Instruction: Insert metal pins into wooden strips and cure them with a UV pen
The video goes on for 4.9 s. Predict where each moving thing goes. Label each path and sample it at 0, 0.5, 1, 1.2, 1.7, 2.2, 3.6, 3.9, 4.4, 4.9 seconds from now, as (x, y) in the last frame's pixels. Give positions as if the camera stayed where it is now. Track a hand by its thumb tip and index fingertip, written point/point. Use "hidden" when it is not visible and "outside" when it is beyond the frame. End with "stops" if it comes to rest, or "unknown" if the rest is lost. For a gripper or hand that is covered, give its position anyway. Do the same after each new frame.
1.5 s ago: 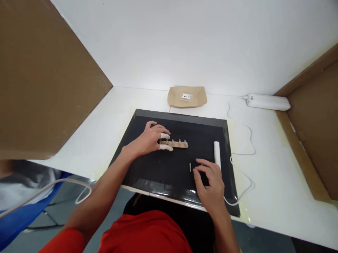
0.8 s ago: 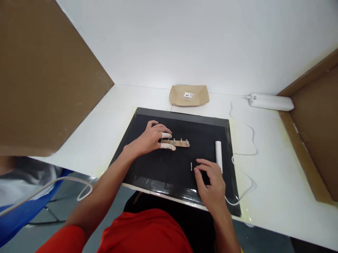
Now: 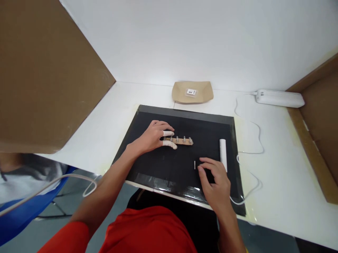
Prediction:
left hand: (174, 147)/(174, 135) (175, 145)/(175, 134) (175, 146)/(175, 135) (175, 147)/(175, 137) (174, 150)/(173, 136) (173, 149)/(173, 133) (174, 143)/(175, 140) stops

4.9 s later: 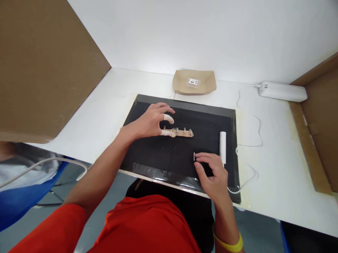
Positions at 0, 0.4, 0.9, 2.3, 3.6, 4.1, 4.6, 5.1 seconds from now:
small gray metal pin: (164, 127) (164, 127) (164, 127) (164, 127) (158, 138) stops
left hand: (171, 133)/(171, 125) (171, 121)/(174, 117) (175, 127)/(179, 122) (170, 122)/(174, 124) (162, 142)/(159, 138) (160, 146)/(159, 136) (161, 143)/(161, 137) (161, 143)/(158, 137)

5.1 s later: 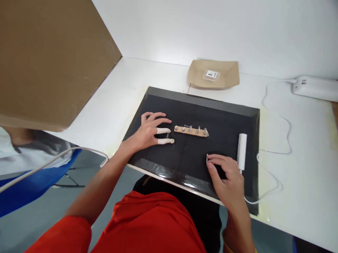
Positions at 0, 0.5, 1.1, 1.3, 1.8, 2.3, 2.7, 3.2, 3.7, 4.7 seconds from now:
small gray metal pin: (168, 136) (174, 128) (176, 126) stops
left hand: (172, 141)/(169, 134) (177, 133)/(175, 128) (178, 132)/(178, 123) (178, 135)/(180, 122) (179, 134)/(177, 126) (181, 131)/(178, 127) (179, 128)/(179, 125) (174, 127)/(176, 126) (177, 127)/(179, 124) (177, 129)/(178, 124)

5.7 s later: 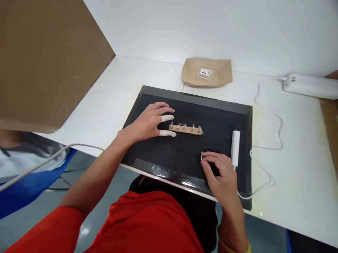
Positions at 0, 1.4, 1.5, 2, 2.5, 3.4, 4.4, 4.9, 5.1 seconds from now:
small gray metal pin: (172, 123) (171, 129) (171, 129) (171, 131) (168, 129) (163, 126) (158, 129) stops
left hand: (173, 133)/(175, 119) (171, 137)/(171, 121) (170, 137)/(169, 121) (175, 134)/(170, 127) (172, 133)/(168, 125) (166, 132)/(166, 125) (166, 131)/(158, 128) (162, 130)/(158, 129) (162, 130)/(160, 130)

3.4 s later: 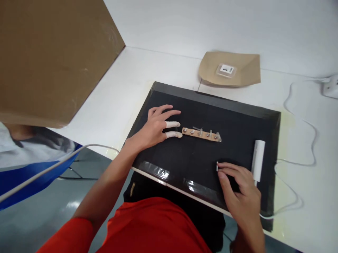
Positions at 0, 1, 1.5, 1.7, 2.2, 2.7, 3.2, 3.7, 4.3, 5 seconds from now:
small gray metal pin: (178, 130) (172, 133) (173, 133) (173, 134) (176, 133) (186, 129) stops
left hand: (178, 134)/(179, 127) (178, 134)/(170, 130) (174, 132)/(170, 131) (174, 132)/(171, 132) (178, 132)/(175, 130) (189, 132)/(186, 128) (187, 132)/(186, 126) (188, 147)/(187, 117) (187, 152)/(167, 110) (193, 158)/(178, 120)
right hand: (220, 171)/(219, 171) (220, 171)/(218, 171) (220, 171)/(218, 171) (220, 171)/(218, 171) (220, 171)/(218, 171) (220, 171)/(219, 172) (220, 171)/(219, 171) (220, 170)/(219, 171) (220, 168)/(226, 160) (205, 147)/(231, 138)

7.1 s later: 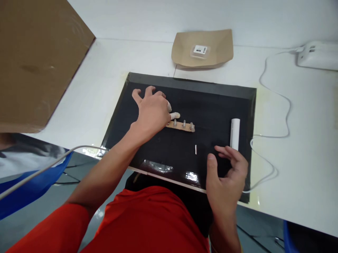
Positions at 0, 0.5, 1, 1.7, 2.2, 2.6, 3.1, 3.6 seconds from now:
small gray metal pin: (172, 115) (172, 115) (167, 113) (161, 111) (157, 108) (146, 108) (144, 105) (144, 103)
left hand: (173, 112)/(166, 115) (173, 105)/(163, 110) (168, 106)/(169, 103) (155, 107)/(166, 112) (153, 106)/(159, 109) (144, 105)/(150, 104) (147, 108)/(146, 104) (148, 106)/(148, 105)
right hand: (212, 154)/(224, 146) (209, 154)/(221, 146) (207, 154)/(218, 147) (205, 154)/(215, 146) stops

